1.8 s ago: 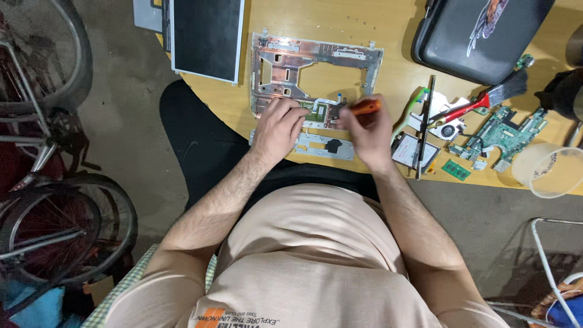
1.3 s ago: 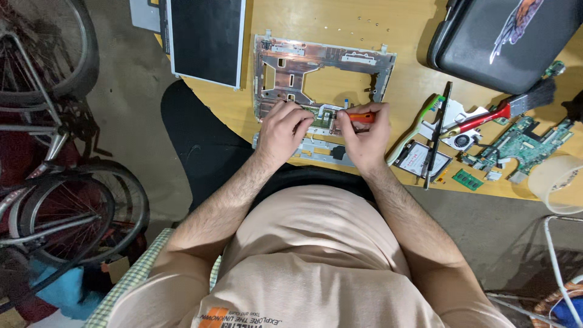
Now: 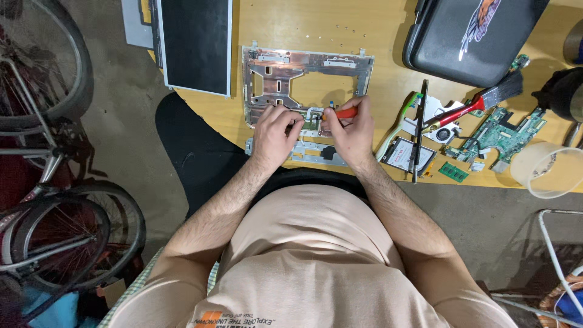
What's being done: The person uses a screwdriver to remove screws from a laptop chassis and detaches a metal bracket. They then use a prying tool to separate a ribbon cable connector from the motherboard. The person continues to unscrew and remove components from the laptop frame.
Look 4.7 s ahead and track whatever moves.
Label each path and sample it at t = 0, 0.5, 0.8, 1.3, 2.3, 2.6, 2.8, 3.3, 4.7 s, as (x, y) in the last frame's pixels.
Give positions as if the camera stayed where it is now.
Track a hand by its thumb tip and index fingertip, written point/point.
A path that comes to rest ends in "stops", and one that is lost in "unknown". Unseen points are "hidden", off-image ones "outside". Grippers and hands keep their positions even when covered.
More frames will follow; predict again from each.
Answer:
white ribbon cable: (315, 109) (315, 109) (315, 109) (315, 109) (315, 109) (315, 109) (315, 109) (315, 109) (320, 93)
left hand: (301, 121)/(300, 120) (301, 122)/(299, 121) (301, 122)/(299, 121) (301, 122)/(299, 120) (301, 121)/(299, 120) (299, 124)/(302, 120) (298, 124)/(303, 119) (297, 124)/(305, 121) (300, 121)/(311, 105)

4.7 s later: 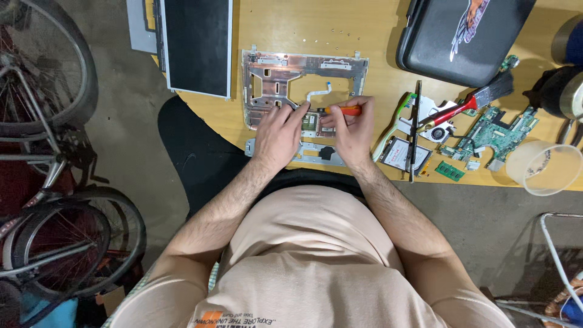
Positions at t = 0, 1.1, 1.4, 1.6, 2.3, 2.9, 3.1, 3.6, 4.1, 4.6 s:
orange-handled screwdriver: (343, 110) (371, 104) stops
white ribbon cable: (317, 93) (322, 93) (321, 83) (325, 97) (342, 158) (359, 169) (354, 180) (335, 208) (336, 198) (334, 200)
long thin black tool: (415, 130) (415, 130) (415, 130) (415, 130) (415, 130) (415, 130) (414, 128) (415, 125) (431, 214) (410, 234)
left hand: (298, 121)/(308, 105) (312, 95)/(309, 94) (313, 90)/(310, 93) (320, 110)/(321, 116) (329, 166)/(333, 159) (341, 167)/(345, 168) (341, 178)/(343, 174) (329, 194)/(332, 186) (328, 187)/(333, 179) (324, 190)/(330, 182)
right hand: (335, 106)/(348, 104) (358, 124)/(358, 111) (349, 131)/(347, 124) (339, 138)/(342, 118) (345, 157)/(344, 161) (350, 174)/(356, 173) (403, 162)/(413, 151) (407, 152)/(419, 153) (353, 204)/(377, 208) (345, 198)/(367, 206)

